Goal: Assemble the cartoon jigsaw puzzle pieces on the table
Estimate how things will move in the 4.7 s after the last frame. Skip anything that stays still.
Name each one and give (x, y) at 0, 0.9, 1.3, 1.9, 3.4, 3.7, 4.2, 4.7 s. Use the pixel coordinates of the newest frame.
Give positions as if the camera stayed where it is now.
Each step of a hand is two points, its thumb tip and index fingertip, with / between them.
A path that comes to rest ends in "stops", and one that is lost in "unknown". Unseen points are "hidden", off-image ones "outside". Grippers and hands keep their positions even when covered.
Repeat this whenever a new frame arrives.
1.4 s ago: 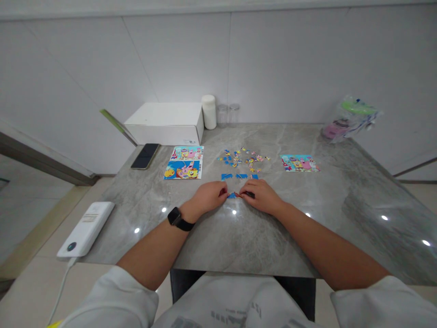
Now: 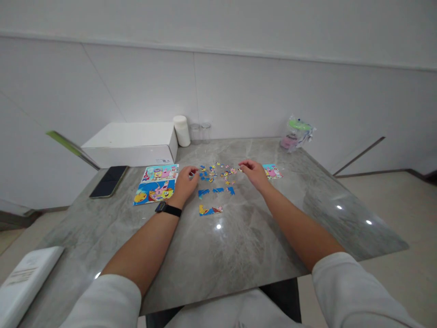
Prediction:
blue patterned puzzle piece: hidden hidden hidden (221, 161) (216, 182) (217, 183) (222, 188) (221, 189)
left hand: (197, 175)/(198, 172) (197, 175)/(199, 173) (198, 175)/(199, 173) (198, 175)/(200, 173) (216, 183)/(214, 188) (216, 182)/(215, 189) (218, 191)/(223, 191) (218, 193)/(221, 195)
right hand: (241, 167)/(238, 166) (230, 172)/(223, 170) (227, 165)/(226, 163) (221, 164)/(220, 163) (221, 185)/(219, 177) (221, 185)/(219, 185) (225, 184)/(224, 183) (223, 190)/(223, 191)

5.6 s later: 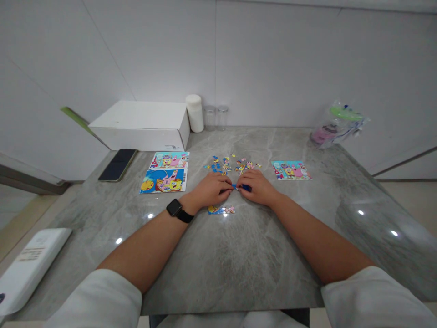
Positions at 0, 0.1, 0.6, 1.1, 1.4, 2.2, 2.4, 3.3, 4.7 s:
left hand: (231, 192)/(236, 192) (231, 192)/(236, 192) (233, 194)/(238, 192) (234, 196)/(238, 191) (235, 197)/(239, 191) (238, 199)/(239, 191) (239, 199)/(240, 193) (192, 153)/(202, 166) (199, 154)/(211, 167)
right hand: (239, 189)/(236, 189) (239, 189)/(236, 189) (241, 189)/(235, 184) (246, 185)/(239, 182) (248, 183)/(246, 182) (244, 187)/(243, 185) (245, 187)/(243, 185) (253, 169)/(249, 165) (254, 171)/(252, 163)

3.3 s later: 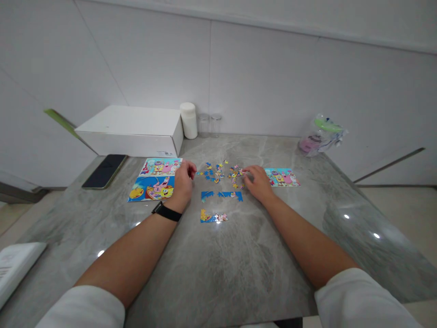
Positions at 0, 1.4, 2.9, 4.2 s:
blue and yellow puzzle piece: hidden hidden (242, 167) (224, 205)
left hand: (186, 161)/(195, 173) (193, 162)/(204, 175) (196, 162)/(204, 177) (221, 204)/(219, 210)
right hand: (246, 176)/(242, 172) (246, 178)/(245, 170) (246, 171)/(244, 170) (227, 209)/(228, 205)

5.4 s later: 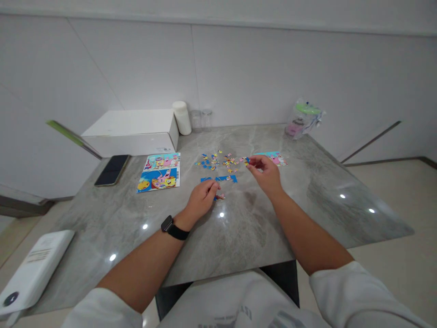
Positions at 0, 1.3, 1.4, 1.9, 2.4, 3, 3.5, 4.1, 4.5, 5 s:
blue and yellow puzzle piece: (247, 160) (238, 187) stops
left hand: (217, 184)/(219, 191) (236, 199)/(238, 189) stops
right hand: (247, 165)/(248, 160) (239, 189)/(237, 186) stops

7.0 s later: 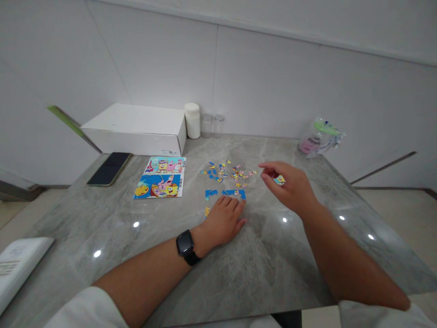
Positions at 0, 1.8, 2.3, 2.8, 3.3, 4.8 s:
right hand: (263, 175)/(257, 168) (227, 175)/(223, 171) (232, 173)/(225, 171) (234, 171)/(228, 170) (234, 171)/(230, 172) (240, 173)/(236, 171)

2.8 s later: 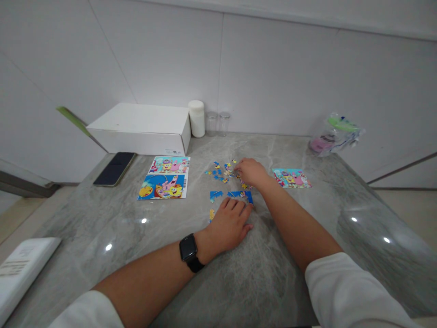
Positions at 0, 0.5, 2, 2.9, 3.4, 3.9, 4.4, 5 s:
left hand: (253, 227)/(253, 209) (253, 228)/(253, 209) (252, 228)/(252, 208) (236, 191)/(235, 188) (228, 174)/(223, 173) (224, 170)/(220, 173) (223, 175)/(223, 174) (222, 175)/(222, 174)
right hand: (240, 171)/(233, 170) (240, 172)/(236, 172) (247, 174)/(242, 171) (255, 179)/(251, 178) stops

